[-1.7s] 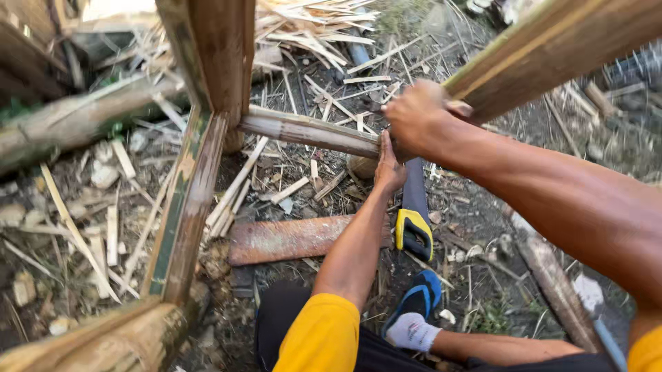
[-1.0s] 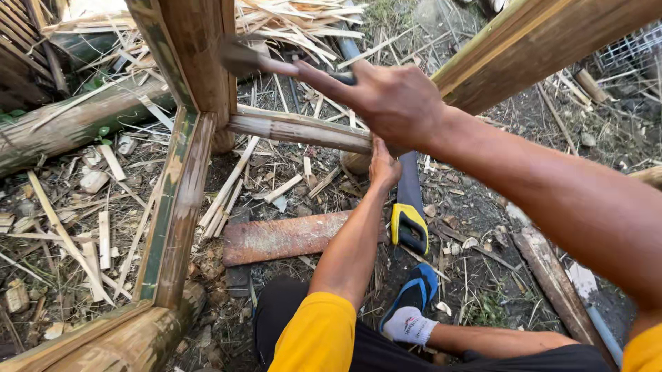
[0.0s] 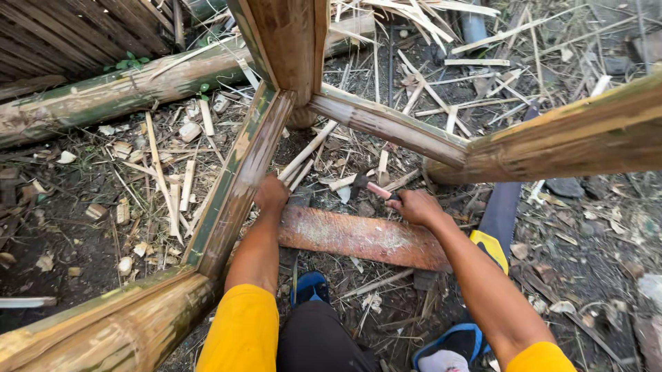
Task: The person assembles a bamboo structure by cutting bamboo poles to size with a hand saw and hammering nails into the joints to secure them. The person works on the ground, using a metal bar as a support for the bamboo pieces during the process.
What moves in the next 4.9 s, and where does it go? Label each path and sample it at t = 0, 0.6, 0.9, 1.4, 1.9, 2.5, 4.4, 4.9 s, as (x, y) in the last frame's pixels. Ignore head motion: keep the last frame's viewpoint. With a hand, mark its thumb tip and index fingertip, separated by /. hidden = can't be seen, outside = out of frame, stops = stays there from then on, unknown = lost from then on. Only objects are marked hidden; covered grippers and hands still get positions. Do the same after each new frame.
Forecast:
claw hammer with red and black handle: (379, 191) (382, 193) (395, 203) stops
hand saw with yellow handle: (496, 225) (496, 225) (496, 225) (496, 225) (488, 222) (477, 230) (564, 319) outside
long thin bamboo strip: (307, 151) (343, 183) (410, 293) outside (545, 285) (552, 255) hidden hidden
left hand: (278, 185)/(275, 179) (304, 182)/(303, 178) (301, 205)/(285, 189) (358, 226)/(345, 196) (435, 181)/(428, 159) (435, 163)/(432, 137) unknown
right hand: (389, 204)/(401, 203) (385, 214)/(384, 210) (387, 235)/(380, 227) (480, 273)/(466, 246) (468, 235)/(476, 226) (458, 252)/(483, 245) outside outside

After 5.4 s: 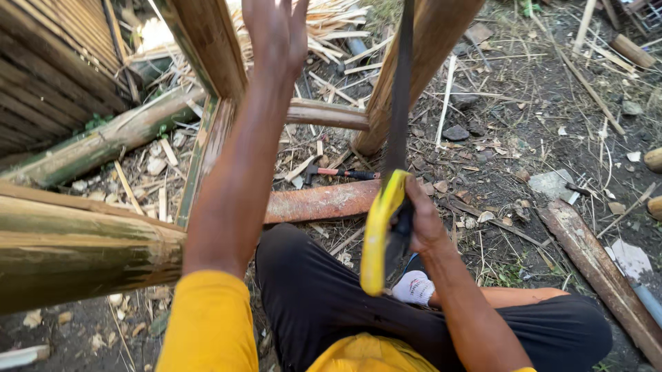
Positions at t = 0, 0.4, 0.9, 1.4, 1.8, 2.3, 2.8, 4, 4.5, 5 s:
hand saw with yellow handle: (394, 160) (382, 164) (380, 124) (364, 131) (380, 119) (370, 133) (388, 150) (396, 150) (395, 148) (344, 95)
long thin bamboo strip: hidden (299, 128) (308, 127) (305, 120) (303, 127) (312, 127) (313, 131) (313, 128) stops
left hand: (273, 22)/(284, 16) (259, 153)/(267, 158) (279, 141)/(277, 145) (309, 130)/(309, 134) (321, 121)/(315, 114) (331, 107)/(325, 131) (330, 105)/(319, 130) (328, 104)/(320, 125) (333, 103)/(322, 122) (330, 108)/(318, 134)
right hand: (409, 177)/(391, 189) (415, 201)/(415, 181) (400, 178)/(418, 142) (386, 166)/(393, 165) (401, 155)/(406, 151) (396, 166)/(398, 161) (423, 184)/(424, 176) (424, 177)/(420, 169) (425, 179)/(424, 171) (368, 128)/(371, 126)

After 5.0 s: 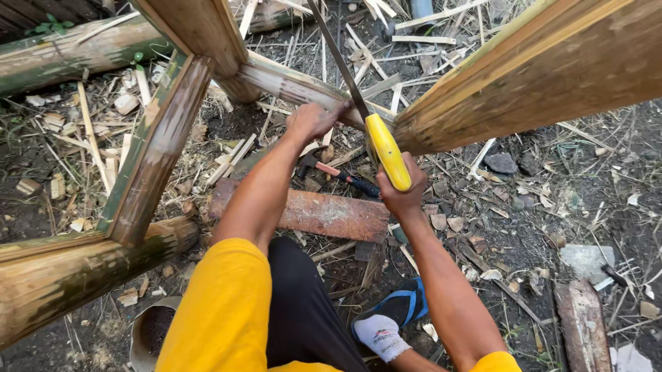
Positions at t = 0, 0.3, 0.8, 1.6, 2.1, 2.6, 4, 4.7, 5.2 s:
hand saw with yellow handle: (364, 112) (372, 136) (370, 128) (389, 151) (370, 146) (406, 138) (362, 131) (414, 130) (391, 183)
long thin bamboo strip: (319, 119) (317, 117) (321, 119) (289, 140) (311, 102) (282, 101) (314, 117) (324, 100) (294, 119)
left hand: (346, 106)/(323, 130) (345, 101)/(319, 119) (347, 102)/(320, 117) (310, 103)/(308, 102) (324, 92)/(318, 91) (294, 78)/(299, 89) (344, 92)/(328, 115) (331, 87)/(325, 102) (251, 124)/(265, 116)
right hand: (382, 169)/(387, 167) (390, 203)/(396, 196) (392, 197)/(396, 193) (403, 213)/(407, 211) (391, 199)/(393, 197) (399, 199)/(405, 203) (383, 195)/(387, 192) (430, 205)/(434, 199) (408, 252)/(414, 246)

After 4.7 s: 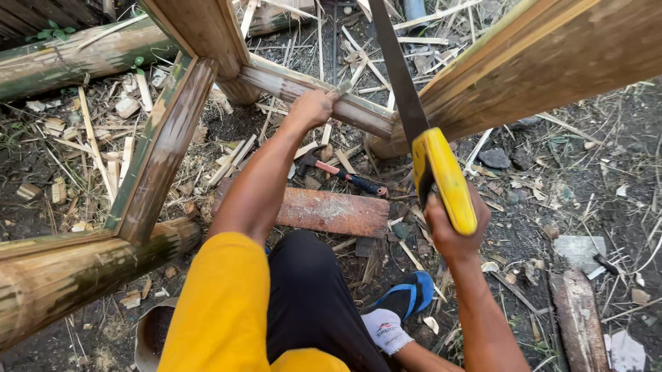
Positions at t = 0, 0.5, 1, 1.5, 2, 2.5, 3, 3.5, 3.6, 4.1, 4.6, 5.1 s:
hand saw with yellow handle: (416, 124) (391, 184) (383, 177) (386, 176) (391, 174) (383, 157) (408, 198) (381, 134) (377, 138) (376, 170) (377, 191) (381, 196)
long thin bamboo strip: (326, 100) (297, 117) (299, 124) (338, 144) (345, 107) (335, 109) (326, 111) (316, 113) (308, 120) (336, 107) stops
left hand: (333, 87)/(327, 102) (255, 123)/(268, 115) (343, 103)/(326, 101) (350, 111)/(344, 118) (352, 99)/(332, 128) (348, 98)/(334, 115) (351, 96)/(334, 114) (318, 116)/(307, 133) (306, 125)/(298, 139) (343, 99)/(329, 125) (343, 95)/(330, 112) (342, 95)/(336, 106)
right hand: (433, 196)/(436, 190) (411, 243)/(416, 237) (401, 237)/(403, 231) (401, 238)/(404, 233) (407, 237)/(411, 228) (403, 216)/(407, 213) (428, 254)/(429, 242) (400, 189)/(403, 184) (402, 189)/(407, 185) (405, 230)/(410, 222) (401, 250)/(404, 240) (402, 250)/(405, 239)

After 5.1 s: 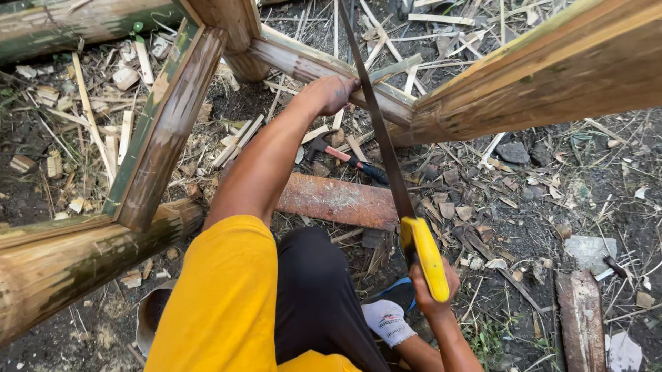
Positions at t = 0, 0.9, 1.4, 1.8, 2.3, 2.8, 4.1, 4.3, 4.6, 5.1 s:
claw hammer with red and black handle: (345, 157) (345, 157) (345, 157) (335, 142) (348, 127) (382, 194) (407, 242) (400, 239) (403, 248) (394, 238)
hand saw with yellow handle: (402, 202) (581, 334) (447, 197) (433, 200) stops
long thin bamboo strip: (350, 89) (298, 154) (304, 181) (329, 187) (333, 174) (333, 174) (323, 198) stops
left hand: (360, 79)/(351, 90) (304, 171)/(301, 159) (312, 183)/(307, 179) (330, 192)/(331, 199) (184, 277)/(178, 279) (180, 290)/(181, 288) (373, 202)/(374, 199) stops
right hand: (412, 253)/(415, 242) (401, 285)/(410, 278) (425, 228)/(431, 220) (359, 155)/(359, 146) (365, 151)/(376, 141) (379, 219)/(388, 216) (404, 268)/(406, 259) (396, 260)/(400, 256) (398, 267)/(401, 261) (390, 259)/(396, 262)

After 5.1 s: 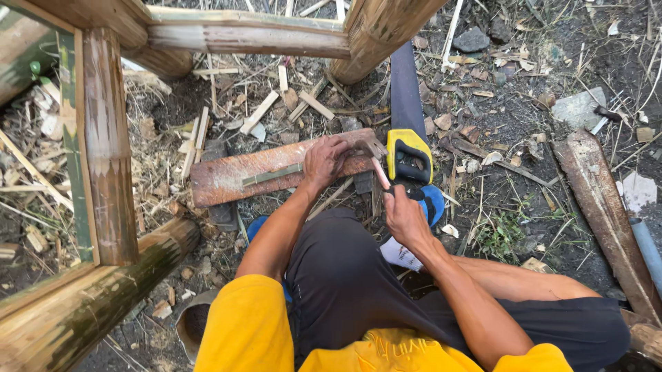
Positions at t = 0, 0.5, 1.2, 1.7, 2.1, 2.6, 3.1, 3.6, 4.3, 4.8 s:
claw hammer with red and black handle: (381, 174) (400, 174) (376, 175) (371, 170) (369, 168) (367, 170) (368, 174) (371, 170) (361, 164) (363, 162)
long thin bamboo strip: (302, 167) (302, 167) (358, 145) (339, 151) stops
left hand: (347, 154)/(350, 147) (348, 154)/(348, 143) (327, 166)/(326, 142) (206, 305)/(203, 303) (221, 302)/(213, 303) (222, 312)/(219, 305) (274, 198)/(274, 188) (336, 150)/(335, 147) (337, 151)/(334, 149) (334, 158)/(329, 147)
right hand: (387, 196)/(394, 197) (400, 199)/(402, 197) (383, 196)/(390, 192) (377, 193)/(386, 191) (375, 192)/(385, 190) (373, 193)/(382, 192) (374, 196)/(382, 193) (379, 194)/(384, 193) (372, 186)/(382, 186) (379, 184)/(385, 180)

